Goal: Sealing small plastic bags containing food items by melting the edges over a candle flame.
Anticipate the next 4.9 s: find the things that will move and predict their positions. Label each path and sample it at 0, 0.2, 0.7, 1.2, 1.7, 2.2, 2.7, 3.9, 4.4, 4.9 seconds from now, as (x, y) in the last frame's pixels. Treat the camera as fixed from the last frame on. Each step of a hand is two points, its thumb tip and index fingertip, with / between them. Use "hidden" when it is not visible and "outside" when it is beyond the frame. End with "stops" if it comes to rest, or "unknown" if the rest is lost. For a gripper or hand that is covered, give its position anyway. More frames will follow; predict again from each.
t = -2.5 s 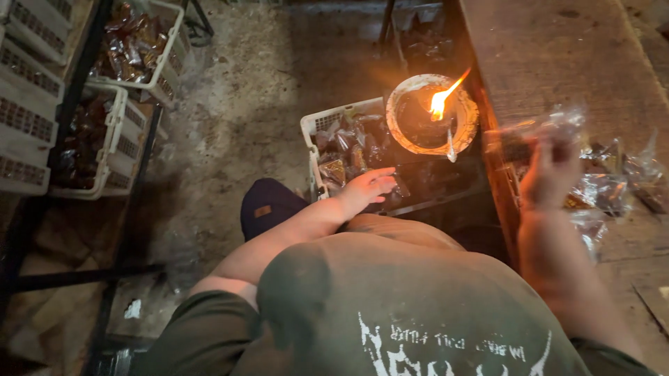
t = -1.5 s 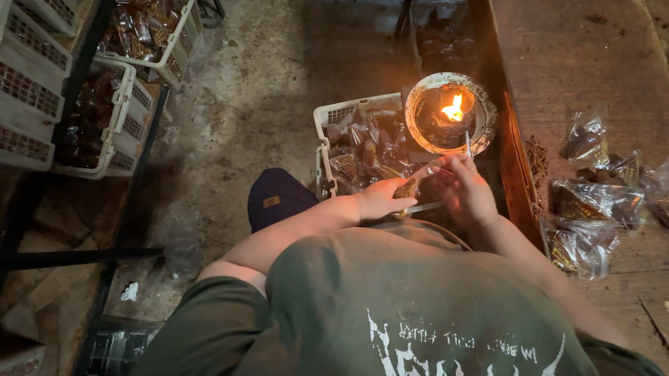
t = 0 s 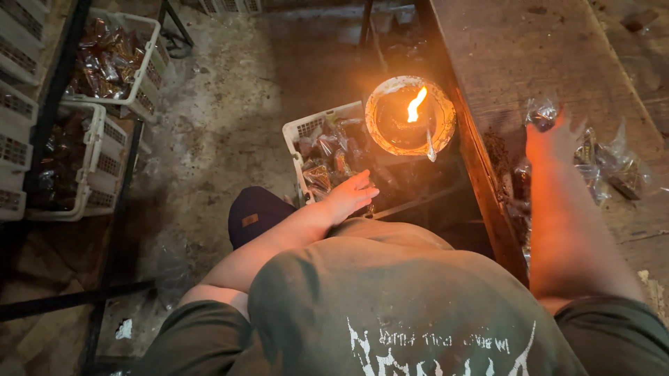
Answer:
clear bag of brown cake: (541, 113) (526, 122) (386, 194) (375, 193) (375, 190) (410, 157) (384, 187) (380, 198) hidden hidden
clear bag of brown cake: (555, 185) (555, 185) (555, 185) (555, 185) (555, 185) (555, 185) (555, 185) (512, 159) (399, 195) (375, 197)
left hand: (375, 191)/(366, 172) (375, 192)/(374, 177) (395, 203)/(396, 185) (377, 189)/(374, 171) (392, 204)/(387, 189) (367, 171)/(362, 152) (378, 192)/(382, 196) (380, 194)/(384, 185) (385, 192)/(388, 184) (376, 185)/(372, 182)
right hand: (532, 125)/(567, 108) (526, 138)/(554, 117) (395, 199)/(424, 150) (394, 178)/(395, 193) (389, 178)/(382, 178) (413, 140)/(415, 144) (402, 168)/(404, 178) (529, 177)/(527, 170) (425, 191)/(421, 176) (388, 210)/(395, 208)

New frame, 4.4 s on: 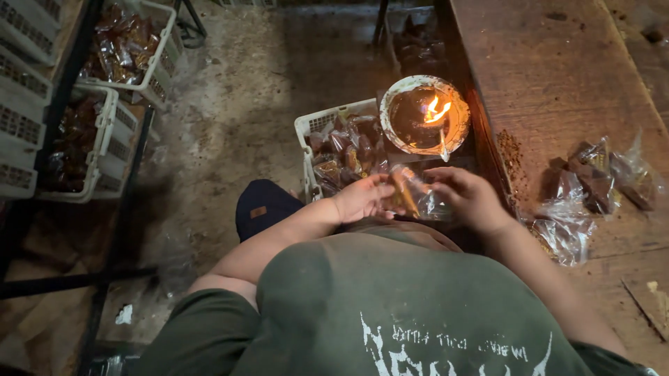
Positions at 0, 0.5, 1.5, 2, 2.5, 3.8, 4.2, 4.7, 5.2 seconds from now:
clear bag of brown cake: (407, 191) (382, 192) (376, 183) (418, 163) (422, 189) hidden hidden hidden hidden
clear bag of brown cake: (597, 187) (597, 187) (597, 187) (597, 187) (597, 187) (520, 155) (393, 180) (390, 184) (393, 188)
left hand: (392, 189)/(395, 182) (383, 181)/(378, 178) (378, 167)/(372, 136) (386, 194)/(389, 194) (384, 205)/(381, 186) (402, 206)/(402, 163) (388, 190)/(383, 170) (391, 195)/(386, 170) (388, 186)/(386, 180)
right hand: (431, 189)/(429, 174) (394, 207)/(400, 205) (382, 182)/(383, 185) (429, 136)/(433, 150) (428, 193)/(428, 195) (518, 150)/(524, 140) (413, 189)/(417, 185) (405, 195)/(411, 189) (408, 194)/(445, 146)

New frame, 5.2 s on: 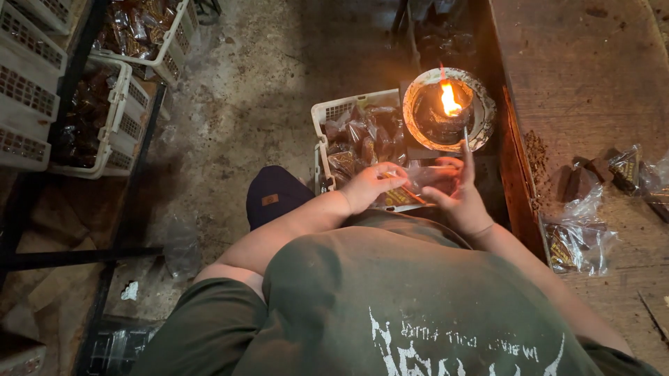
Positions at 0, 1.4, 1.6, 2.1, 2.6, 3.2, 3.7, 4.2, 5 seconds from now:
clear bag of brown cake: (410, 184) (436, 147) (405, 168) (356, 134) hidden hidden hidden hidden hidden
clear bag of brown cake: (578, 240) (578, 240) (578, 240) (578, 240) (578, 240) (578, 240) (578, 240) (560, 173) (546, 156)
left hand: (405, 182)/(404, 175) (408, 193)/(403, 197) (405, 179)/(402, 162) (347, 128)/(337, 123) (399, 193)/(405, 164) (373, 197)/(402, 180) (358, 176)/(368, 169) (434, 195)/(441, 180) (400, 161)/(409, 158)
right hand: (426, 191)/(468, 144) (447, 127)/(452, 151) (417, 176)/(423, 182) (506, 188)/(514, 176) (507, 229)/(513, 203) (500, 225)/(508, 202) (521, 206)/(530, 192) (528, 197)/(549, 190) (552, 147)/(561, 147)

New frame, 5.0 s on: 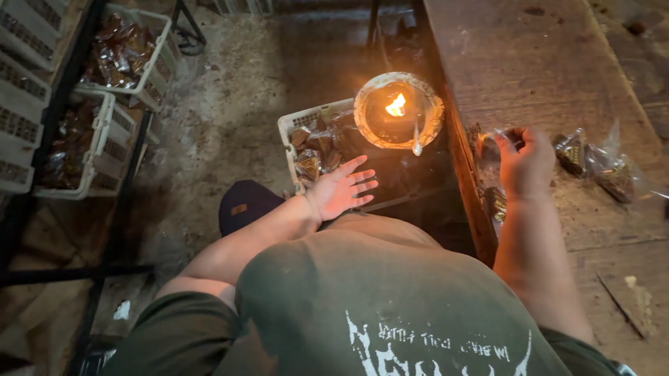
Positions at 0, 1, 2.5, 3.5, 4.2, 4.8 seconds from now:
clear bag of brown cake: (491, 146) (372, 183) (379, 183) hidden hidden hidden
clear bag of brown cake: (514, 160) (514, 160) (514, 160) (382, 178) (384, 177) (397, 142)
left hand: (352, 161)/(365, 158) (369, 173)/(363, 175) (383, 169)/(374, 158) (372, 174)/(369, 168) (376, 163)/(373, 160) (402, 144)/(410, 150)
right hand: (499, 138)/(507, 137) (383, 178)/(380, 163) (393, 167)/(400, 170) (393, 174)/(410, 131) (395, 169)/(398, 176) (430, 137)/(430, 138)

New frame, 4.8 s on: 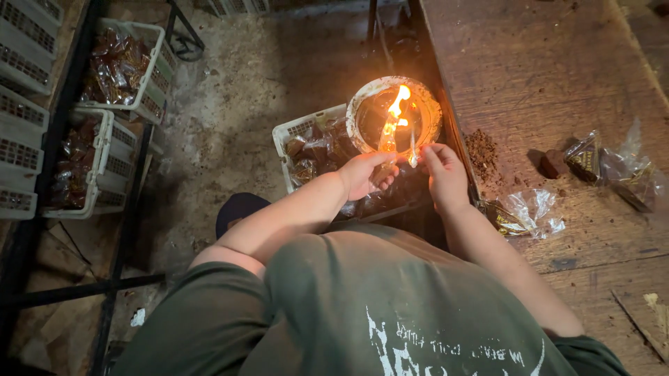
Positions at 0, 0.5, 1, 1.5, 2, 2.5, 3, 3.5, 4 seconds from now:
clear bag of brown cake: (386, 157) (377, 182) (342, 196) hidden hidden hidden hidden hidden hidden
clear bag of brown cake: (517, 215) (517, 215) (517, 215) (407, 195) (377, 195) (389, 159) (397, 188) (342, 189) hidden
clear bag of brown cake: (583, 158) (583, 158) (583, 158) (583, 158) (583, 158) (583, 158) (583, 158) (583, 158) (619, 146)
left hand: (394, 154)/(404, 159) (370, 177)/(366, 164) (351, 176)/(327, 169) (392, 208)/(385, 163) (374, 187)/(369, 170) (401, 149)/(400, 160) (388, 188)/(384, 166) (344, 174)/(317, 167) (354, 174)/(357, 166)
right hand: (424, 146)/(424, 147) (389, 166)/(390, 175) (504, 180)/(527, 158) (416, 175)/(421, 165) (393, 180)/(397, 192) (446, 150)/(440, 150) (410, 167)/(408, 169) (503, 144)/(512, 127) (601, 142)/(627, 128)

